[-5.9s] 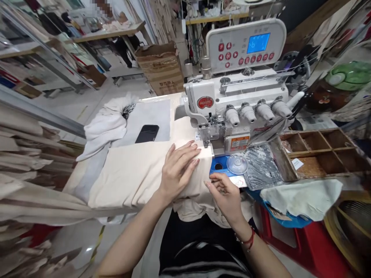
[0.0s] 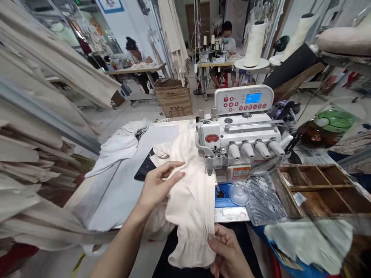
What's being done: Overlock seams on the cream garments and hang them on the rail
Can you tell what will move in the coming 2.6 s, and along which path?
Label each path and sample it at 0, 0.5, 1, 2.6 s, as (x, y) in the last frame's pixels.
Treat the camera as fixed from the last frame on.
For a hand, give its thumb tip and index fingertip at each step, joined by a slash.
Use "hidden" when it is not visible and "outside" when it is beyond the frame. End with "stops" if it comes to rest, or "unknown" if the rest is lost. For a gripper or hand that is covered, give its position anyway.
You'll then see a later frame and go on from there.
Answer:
cream garment: (184, 197) (182, 165) (177, 159) (174, 164)
left hand: (184, 169)/(179, 162) (185, 123)/(180, 117) (203, 182)/(213, 179) (191, 179)/(201, 183)
right hand: (206, 236)/(202, 242) (209, 190)/(202, 199) (212, 181)/(205, 194) (208, 197)/(206, 191)

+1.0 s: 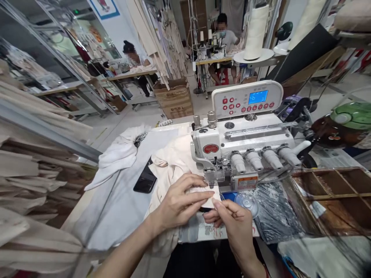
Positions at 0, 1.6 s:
left hand: (203, 199)/(214, 196) (190, 196)/(202, 200)
right hand: (214, 198)/(207, 211) (210, 217)/(208, 208)

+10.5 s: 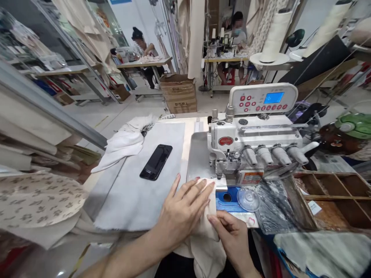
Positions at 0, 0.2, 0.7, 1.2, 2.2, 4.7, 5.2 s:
cream garment: (204, 239) (210, 237) (214, 224) (201, 205) (191, 209) hidden (206, 203)
left hand: (206, 195)/(215, 183) (216, 195)/(225, 183) (213, 189)/(224, 178) (193, 155)/(191, 145) (165, 205)/(160, 223) unknown
right hand: (209, 214)/(205, 222) (217, 214)/(213, 221) (226, 209)/(228, 207) (220, 196)/(227, 194) (212, 214)/(213, 222) unknown

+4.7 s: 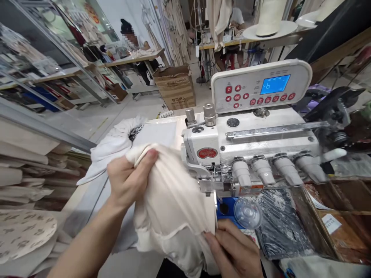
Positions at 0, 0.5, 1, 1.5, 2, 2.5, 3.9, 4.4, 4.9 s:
cream garment: hidden (184, 236) (191, 232) (185, 228) (149, 229) (166, 238) (160, 221) (156, 220) (146, 235)

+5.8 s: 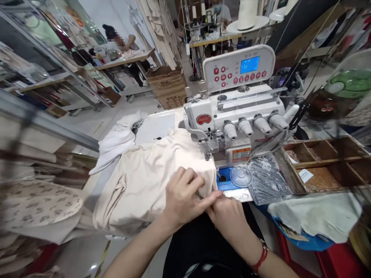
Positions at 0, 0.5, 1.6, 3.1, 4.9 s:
cream garment: (152, 179) (158, 192) (157, 238) (160, 175) (186, 190)
left hand: (212, 181)/(203, 185) (209, 215)/(204, 217) outside (166, 148)/(174, 144) (242, 120)/(253, 144)
right hand: (207, 194)/(208, 199) (222, 218)/(240, 236) outside unknown

